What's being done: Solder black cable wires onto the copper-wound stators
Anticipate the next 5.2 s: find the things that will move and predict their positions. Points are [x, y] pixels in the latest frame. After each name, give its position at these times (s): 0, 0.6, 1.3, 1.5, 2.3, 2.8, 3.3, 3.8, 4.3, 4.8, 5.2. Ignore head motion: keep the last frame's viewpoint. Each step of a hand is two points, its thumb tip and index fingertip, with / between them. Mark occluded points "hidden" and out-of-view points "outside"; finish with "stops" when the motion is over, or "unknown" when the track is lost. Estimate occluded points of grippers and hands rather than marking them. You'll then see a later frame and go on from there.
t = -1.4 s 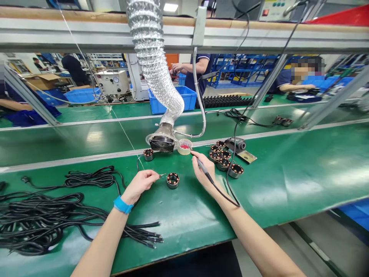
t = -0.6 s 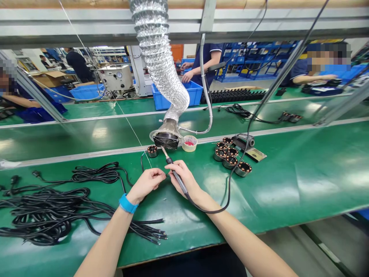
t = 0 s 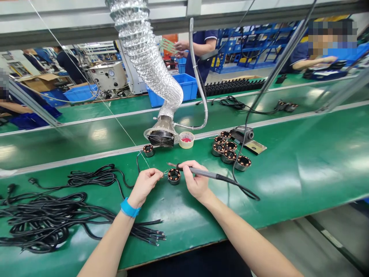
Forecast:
soldering iron: [197, 172] [195, 175] [198, 169] [198, 170] [199, 169] [186, 173] [172, 178] [171, 181] [179, 176] [188, 179] [199, 194]
black power cable: [91, 178] [94, 176] [95, 177] [95, 177] [95, 177] [93, 177] [97, 178] [102, 182] [90, 179] stops
right hand: [185, 165]/[179, 167] [183, 170]/[178, 175] [186, 165]/[180, 171] [185, 165]/[179, 171] [189, 164]/[182, 170] [177, 167]/[171, 164] [169, 180]/[160, 171] [170, 183]/[163, 175] [175, 174]/[170, 166] [182, 174]/[178, 167] [186, 184]/[180, 188]

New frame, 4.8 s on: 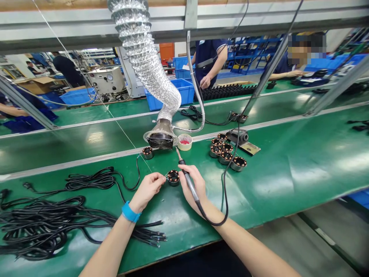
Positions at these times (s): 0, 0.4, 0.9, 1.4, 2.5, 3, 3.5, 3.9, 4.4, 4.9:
soldering iron: [188, 179] [198, 193] [199, 189] [202, 188] [202, 186] [197, 184] [178, 174] [180, 175] [181, 176] [177, 179]
black power cable: [89, 182] [90, 180] [91, 180] [90, 180] [91, 179] [91, 177] [91, 175] [93, 173] [96, 170] [89, 176]
left hand: [168, 177]/[165, 183] [168, 175]/[164, 183] [168, 175]/[164, 182] [168, 175]/[164, 181] [168, 175]/[164, 181] [168, 173]/[165, 182] [164, 168]/[161, 178] [162, 171]/[158, 179] [168, 175]/[166, 180] [169, 176]/[166, 182]
right hand: [182, 174]/[178, 168] [186, 184]/[180, 188] [187, 182]/[181, 186] [190, 179]/[183, 184] [191, 178]/[185, 181] [186, 175]/[181, 174] [171, 181]/[167, 166] [174, 181]/[169, 167] [176, 182]/[170, 168] [173, 179]/[165, 171]

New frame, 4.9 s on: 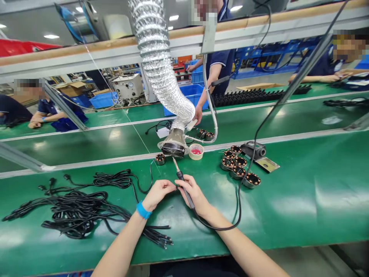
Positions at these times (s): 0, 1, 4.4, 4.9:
soldering iron: [185, 190] [252, 209] hidden hidden
solder wire: [156, 167] [131, 150] [79, 171] [86, 165]
copper-wound stator: [178, 187] [162, 169] [128, 158] [128, 158]
black power cable: [112, 179] [95, 209] [97, 148] [97, 148]
black power cable: hidden hidden [90, 202] [88, 191]
left hand: [178, 186]/[175, 191] [146, 157]/[148, 158] [79, 209]/[89, 200] [86, 188]/[93, 183]
right hand: [182, 189]/[175, 181] [240, 199]/[234, 186] unknown

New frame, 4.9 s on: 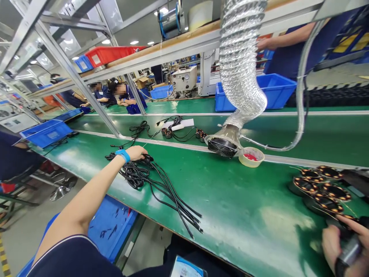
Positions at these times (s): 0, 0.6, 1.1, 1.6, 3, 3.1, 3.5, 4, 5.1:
soldering iron: hidden [356, 242] [360, 244] [355, 243] [248, 202] [241, 195] [237, 194] stops
solder wire: [146, 141] [145, 144] [159, 134] [180, 157] [197, 156] [197, 159] [195, 155] [201, 156] [195, 151]
copper-wound stator: hidden hidden hidden hidden [240, 196] [233, 188] [227, 184] [227, 186] [226, 188]
black power cable: [144, 160] [141, 161] [160, 156] stops
left hand: [144, 158]/[148, 156] [137, 160]/[143, 158] [151, 152]/[155, 148] [190, 191]/[185, 186] [217, 180]/[211, 185] [216, 187]/[208, 190] [217, 180]/[222, 179] [223, 181]/[222, 181] [216, 169]/[213, 173]

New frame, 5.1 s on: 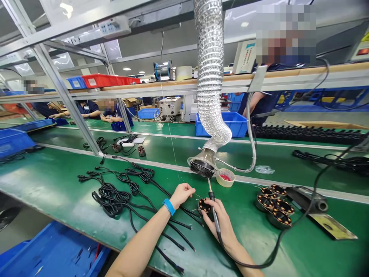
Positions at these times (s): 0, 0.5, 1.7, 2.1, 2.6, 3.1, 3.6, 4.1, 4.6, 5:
soldering iron: [214, 213] [213, 210] [213, 213] [218, 210] [215, 213] [213, 205] [212, 205] [210, 206] [221, 209] [219, 210]
solder wire: [178, 171] [183, 172] [180, 177] [186, 182] [185, 176] [183, 175] [182, 176] [181, 175] [179, 171] [179, 171]
left hand: [196, 188]/[193, 193] [201, 191]/[201, 198] [198, 198]/[196, 205] [196, 220]/[192, 218] [200, 203]/[198, 199] [199, 198]/[198, 201] [199, 204]/[197, 205] [199, 200]/[194, 203] [192, 192]/[190, 195] [194, 192]/[191, 195]
right hand: [204, 209]/[203, 201] [204, 208]/[203, 201] [203, 211]/[203, 202] [207, 210]/[209, 201] [204, 211]/[205, 198] [202, 198]/[204, 193] [199, 199]/[203, 193] [201, 200]/[202, 195] [214, 198]/[207, 194] [209, 199]/[202, 199]

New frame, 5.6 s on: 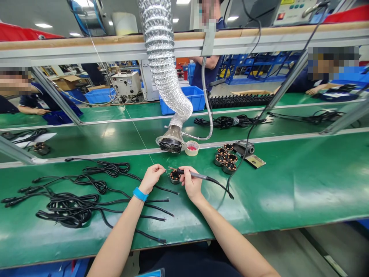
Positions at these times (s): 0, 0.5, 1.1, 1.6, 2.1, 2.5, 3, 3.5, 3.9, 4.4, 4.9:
soldering iron: [193, 175] [190, 176] [192, 175] [191, 175] [176, 174] [176, 176] [178, 174] [180, 173] [195, 180] stops
right hand: [186, 167]/[179, 169] [182, 169]/[176, 172] [185, 168]/[179, 170] [184, 169]/[178, 169] [172, 171]/[168, 161] [172, 172]/[167, 164] [173, 174]/[169, 164] [174, 173]/[172, 163] [184, 173]/[179, 176] stops

